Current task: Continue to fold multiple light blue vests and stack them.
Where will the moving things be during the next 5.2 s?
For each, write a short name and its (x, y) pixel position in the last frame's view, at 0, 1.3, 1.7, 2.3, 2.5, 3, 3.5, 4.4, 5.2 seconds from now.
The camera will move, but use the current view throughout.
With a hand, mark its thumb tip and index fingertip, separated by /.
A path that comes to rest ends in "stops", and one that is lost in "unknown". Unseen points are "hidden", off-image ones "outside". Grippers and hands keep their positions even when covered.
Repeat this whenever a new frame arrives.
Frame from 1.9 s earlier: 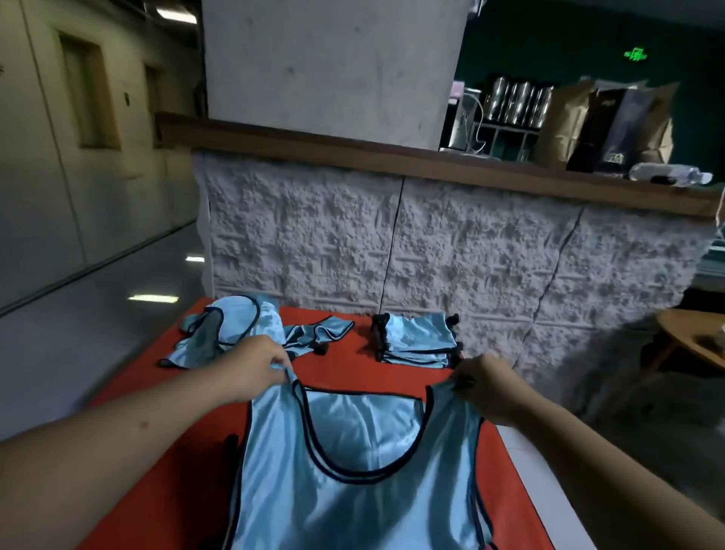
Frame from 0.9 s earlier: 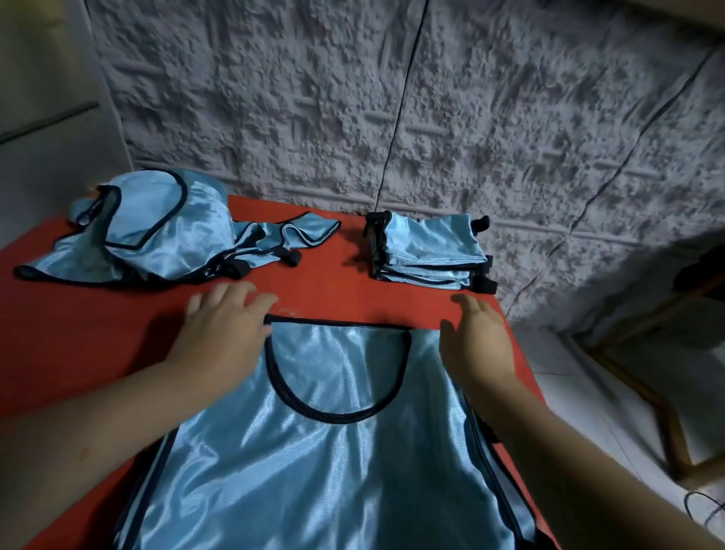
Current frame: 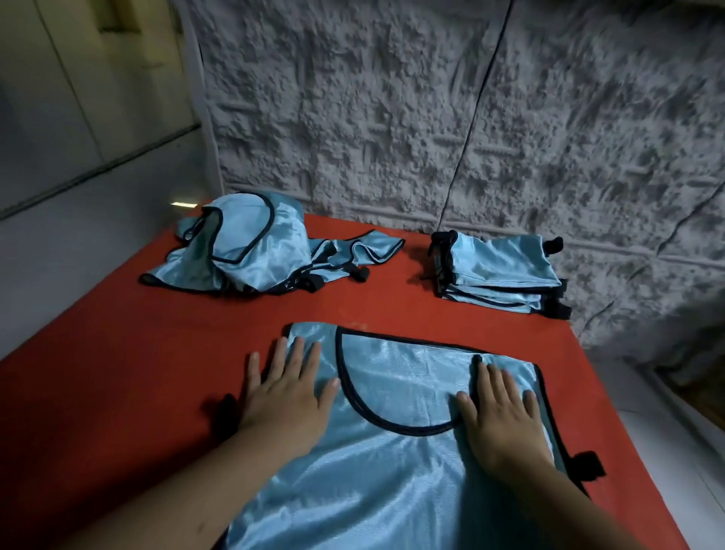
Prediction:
light blue vest with black trim: (397, 465) hidden (351, 460) (344, 451) (337, 446) (386, 451) (410, 442) (437, 458) (454, 469)

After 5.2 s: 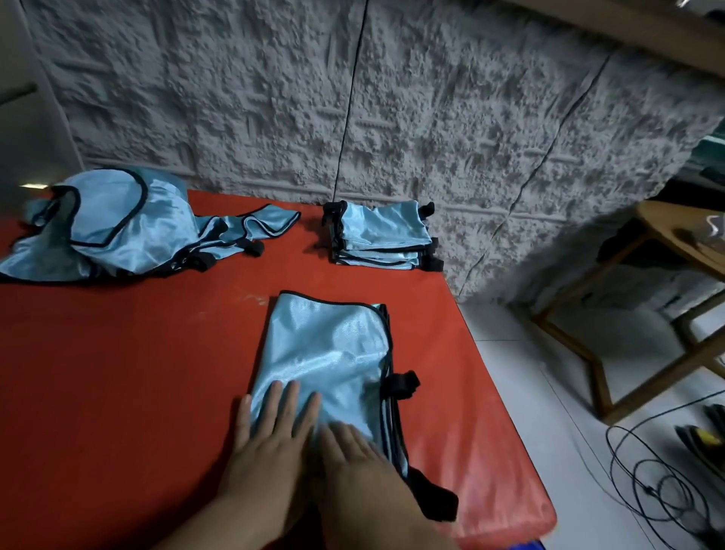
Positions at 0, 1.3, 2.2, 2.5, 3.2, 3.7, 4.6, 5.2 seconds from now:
left hand: (314, 462)/(304, 414) (337, 351)/(343, 320) (331, 318)/(327, 285) (322, 313)/(326, 305) (338, 333)/(322, 338) (356, 337)/(349, 325) (296, 324)/(309, 325) (340, 345)/(343, 320)
right hand: (325, 489)/(317, 448) (354, 387)/(360, 344) (355, 388)/(369, 349) (354, 388)/(370, 349) (352, 390)/(356, 364) (350, 393)/(356, 353) (351, 378)/(361, 360) (341, 356)/(346, 330)

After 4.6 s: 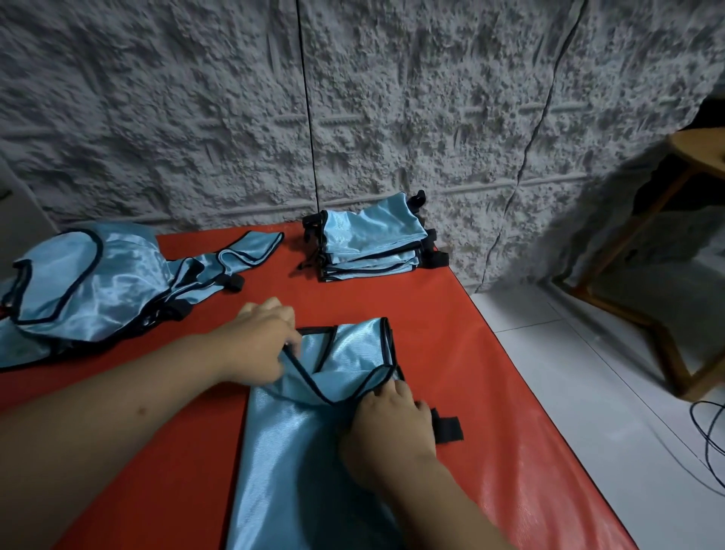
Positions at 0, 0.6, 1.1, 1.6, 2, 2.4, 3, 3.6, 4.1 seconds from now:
light blue vest with black trim: (317, 437) (320, 441) (320, 441) (316, 432) (317, 430) (316, 433) (317, 434) (329, 456) (334, 459)
left hand: (281, 364)/(297, 363) (331, 383)/(336, 349) (292, 342)/(287, 299) (283, 384)/(286, 383) (278, 375)/(289, 354) (267, 352)/(274, 350) (281, 342)/(292, 313) (253, 382)/(232, 362) outside
right hand: (352, 421)/(365, 393) (336, 395)/(341, 360) (338, 408)/(351, 357) (338, 407)/(351, 358) (341, 408)/(351, 359) (339, 407)/(350, 357) (341, 409)/(350, 358) (386, 387)/(392, 355) (388, 504)/(422, 501)

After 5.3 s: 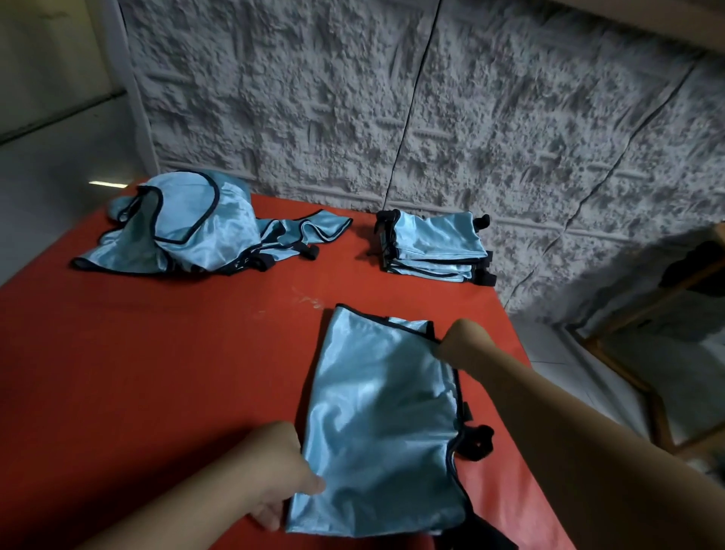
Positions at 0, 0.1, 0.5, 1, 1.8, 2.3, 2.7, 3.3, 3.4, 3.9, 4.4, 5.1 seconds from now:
light blue vest with black trim: (383, 422) (383, 423) (379, 425) (379, 412) (385, 412) (374, 439) (370, 463) (366, 407) (365, 406) (375, 408) (371, 411) (360, 410)
left hand: (323, 487)/(300, 469) (323, 487)/(301, 471) (332, 474)/(304, 466) (311, 456)/(295, 422) (335, 442)/(324, 422) (336, 501)/(325, 498) outside/(292, 549) (316, 376)/(307, 375) (310, 374)/(305, 368) (345, 389)/(348, 348) (350, 397)/(341, 346) (339, 422)/(344, 373)
right hand: (441, 350)/(453, 357) (441, 337)/(448, 342) (412, 328)/(408, 313) (300, 348)/(320, 317) (406, 538)/(408, 471) (470, 514)/(454, 495) (464, 528)/(473, 515) (421, 375)/(431, 341) (416, 363)/(433, 337) (419, 346)/(419, 326) (412, 372)/(419, 376) (383, 375)/(370, 348)

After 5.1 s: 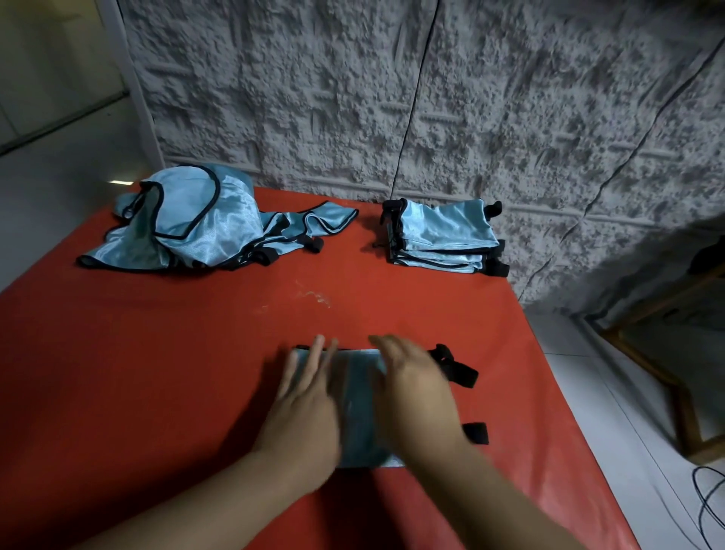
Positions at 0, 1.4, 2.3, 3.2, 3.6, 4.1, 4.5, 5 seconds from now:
light blue vest with black trim: (362, 408) (364, 411) (372, 393) (453, 210) (444, 225) stops
light blue vest with black trim: (190, 219) (190, 219) (190, 219) (190, 219) (190, 219) (190, 219) (185, 223) (240, 252)
left hand: (340, 420)/(345, 370) (306, 403)/(295, 407) (308, 377)/(336, 360) (413, 218)/(419, 195) (414, 232)/(405, 215) (236, 221)/(227, 201) (224, 216)/(211, 222) (289, 339)/(302, 314)
right hand: (384, 373)/(371, 345) (411, 413)/(417, 404) (411, 401)/(396, 375) (483, 216)/(488, 209) (478, 221)/(497, 227) (337, 250)/(340, 233) (217, 268)/(208, 237) (331, 351)/(339, 345)

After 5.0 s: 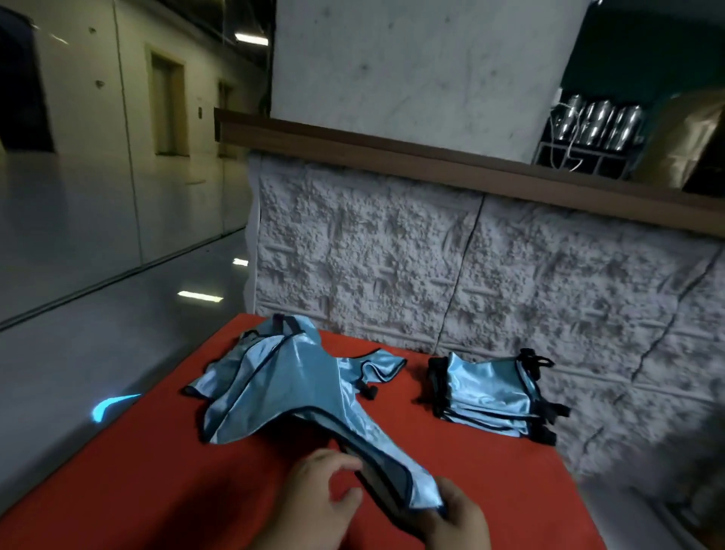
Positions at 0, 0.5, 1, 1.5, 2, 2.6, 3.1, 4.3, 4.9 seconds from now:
light blue vest with black trim: (306, 391) (317, 467) (324, 473) (320, 472) (316, 479) (313, 493) (321, 474) (366, 365) (431, 354)
left hand: (362, 495)/(376, 473) (277, 513)/(273, 508) (333, 485)/(330, 466) (299, 471)/(316, 449) (304, 482)/(325, 406) (317, 517)/(324, 480) (304, 480)/(311, 475) unknown
right hand: (396, 512)/(397, 505) (495, 549)/(493, 517) (487, 505)/(486, 490) (488, 533)/(480, 507) (496, 506)/(486, 494) (471, 522)/(465, 493) (493, 511)/(506, 529) unknown

